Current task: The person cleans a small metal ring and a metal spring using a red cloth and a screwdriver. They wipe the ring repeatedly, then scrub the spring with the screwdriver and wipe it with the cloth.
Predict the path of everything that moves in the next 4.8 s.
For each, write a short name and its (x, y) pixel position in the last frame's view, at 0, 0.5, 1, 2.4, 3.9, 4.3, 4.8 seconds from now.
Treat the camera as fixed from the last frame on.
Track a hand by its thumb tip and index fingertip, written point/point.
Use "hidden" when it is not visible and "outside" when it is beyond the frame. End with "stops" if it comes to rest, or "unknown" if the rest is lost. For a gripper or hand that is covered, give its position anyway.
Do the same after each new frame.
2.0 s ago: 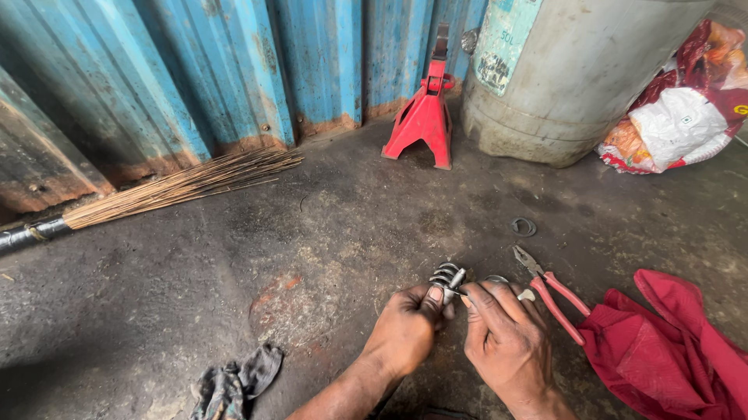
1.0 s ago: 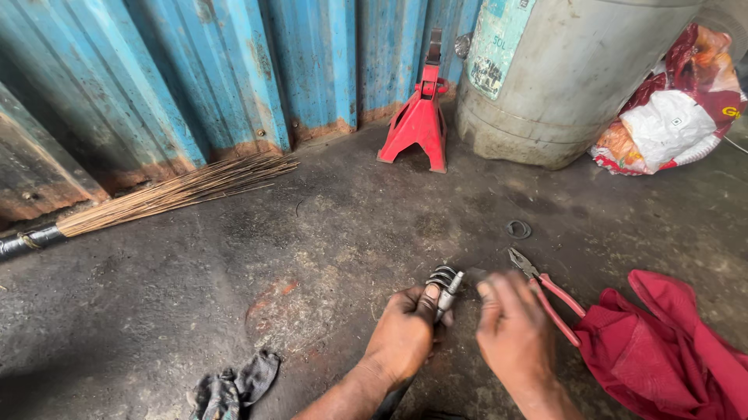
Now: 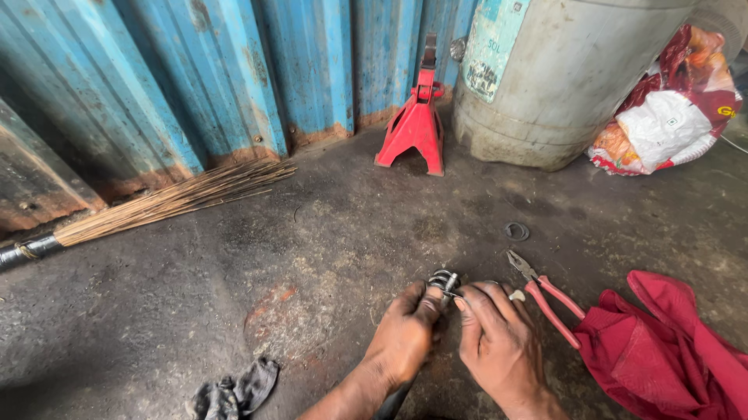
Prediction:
black shock absorber with steel rod: (445, 297) (452, 308) (448, 306) (452, 296) (458, 307) (467, 306) (476, 309)
flat metal file: (458, 296) (471, 289) (484, 282) (482, 315) (486, 314) stops
left hand: (437, 291)/(441, 315) (442, 295)/(452, 327) (443, 290)/(454, 322) (448, 291)/(450, 307) (463, 329)/(457, 314) (466, 320)/(469, 305) (473, 310)/(479, 336)
right hand: (461, 303)/(461, 289) (467, 307)/(468, 294) (487, 291)/(490, 282) (488, 319)/(476, 293) (491, 305)/(478, 300) (496, 306)/(485, 295) (507, 311)/(479, 292)

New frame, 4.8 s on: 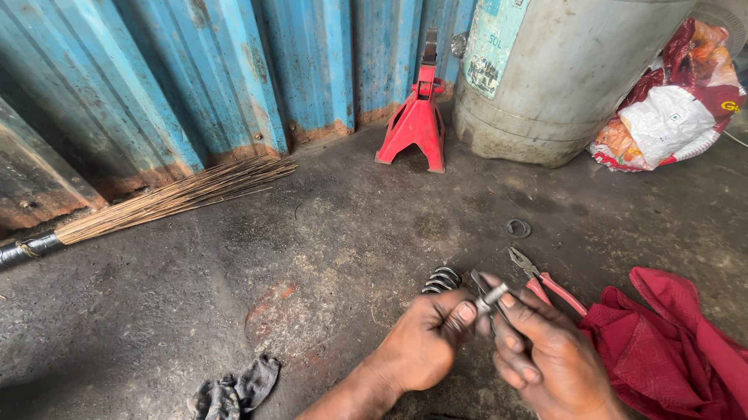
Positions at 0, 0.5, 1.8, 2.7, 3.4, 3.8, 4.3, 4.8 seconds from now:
black shock absorber with steel rod: (482, 306) (480, 314) (466, 278) (443, 291) (327, 340) (339, 315) (317, 339) (327, 330)
flat metal file: (496, 306) (496, 306) (499, 291) (498, 288) (467, 305) (464, 302) (468, 307) (458, 301)
left hand: (479, 306)/(484, 333) (480, 327)/(479, 340) (478, 292)/(462, 293) (468, 271)/(467, 280) (435, 302)/(430, 302) (437, 317)/(426, 313) (431, 292)/(419, 300) (424, 320)/(415, 321)
right hand: (514, 308)/(485, 288) (510, 310)/(483, 285) (510, 281)/(495, 273) (510, 278)/(489, 255) (469, 321)/(471, 285) (466, 323)/(470, 295) (473, 325)/(477, 289) (464, 326)/(466, 298)

